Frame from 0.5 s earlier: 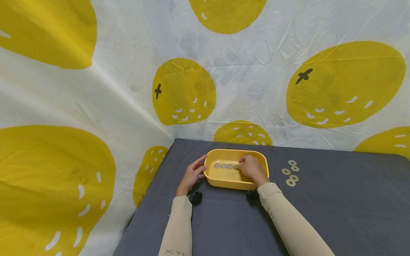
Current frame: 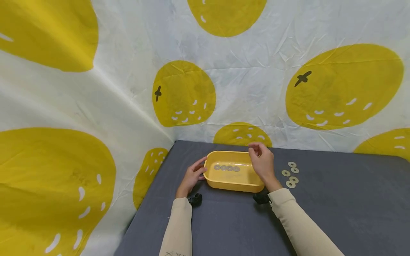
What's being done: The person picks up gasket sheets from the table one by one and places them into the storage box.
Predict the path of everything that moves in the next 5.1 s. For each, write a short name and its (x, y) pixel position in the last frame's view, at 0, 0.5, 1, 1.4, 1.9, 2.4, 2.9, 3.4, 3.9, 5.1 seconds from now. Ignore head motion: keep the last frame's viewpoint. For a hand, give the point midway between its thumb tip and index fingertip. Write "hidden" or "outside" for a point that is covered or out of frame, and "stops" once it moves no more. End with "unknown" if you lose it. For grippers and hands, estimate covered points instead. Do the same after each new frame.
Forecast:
flat metal ring gasket: (294, 180) (294, 180) (294, 180) (294, 178) (293, 179) (294, 179) (295, 178) (293, 172) (285, 166) (253, 167)
right hand: (254, 147) (290, 162) (299, 177) (299, 179) (300, 180) (300, 181) (299, 180) (298, 173) (291, 167) (258, 167)

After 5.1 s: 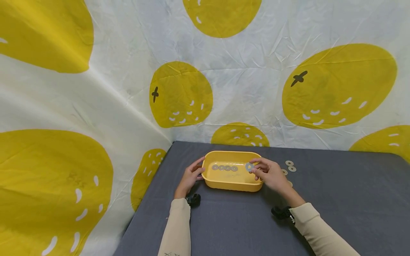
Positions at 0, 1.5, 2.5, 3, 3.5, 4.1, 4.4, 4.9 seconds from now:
flat metal ring gasket: (250, 167) (241, 168) stops
right hand: (255, 167) (245, 165) (244, 168) (244, 167) (247, 158) (286, 164) (290, 173) (292, 185)

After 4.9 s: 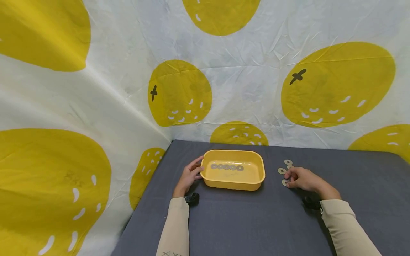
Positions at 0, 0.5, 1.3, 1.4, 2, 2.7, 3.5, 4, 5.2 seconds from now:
flat metal ring gasket: (286, 183) (286, 182) (286, 182) (286, 182) (285, 178) (278, 164) (246, 163) (222, 166) (215, 169)
right hand: (291, 184) (291, 184) (292, 184) (292, 184) (288, 180) (283, 165) (251, 164) (226, 166) (218, 168)

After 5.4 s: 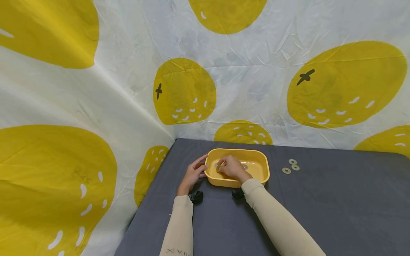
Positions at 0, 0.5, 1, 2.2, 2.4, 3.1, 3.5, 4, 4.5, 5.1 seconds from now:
right hand: (222, 169) (222, 170) (223, 163) (290, 168) (292, 170) (293, 172) (294, 174) (294, 173) (291, 172) (289, 165)

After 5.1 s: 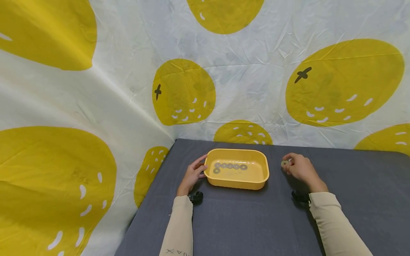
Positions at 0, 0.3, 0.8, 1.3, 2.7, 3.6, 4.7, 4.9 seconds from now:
flat metal ring gasket: (284, 164) (283, 159) (279, 154) (271, 149) (230, 159) (226, 166) (225, 171) (225, 171)
right hand: (289, 164) (288, 159) (284, 154) (277, 150) (234, 158) (230, 166) (229, 171) (230, 165)

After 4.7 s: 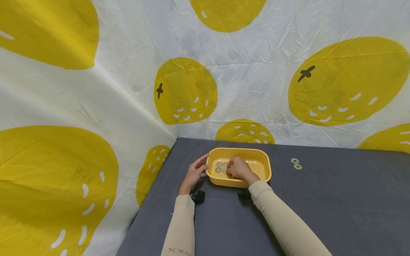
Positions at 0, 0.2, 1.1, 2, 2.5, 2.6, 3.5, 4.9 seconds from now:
flat metal ring gasket: (297, 166) (297, 166) hidden (297, 165) (297, 164) (298, 164) (298, 165) (281, 148)
right hand: (231, 171) (231, 164) (287, 151) (305, 165) (305, 167) (305, 167) (302, 165) (286, 148)

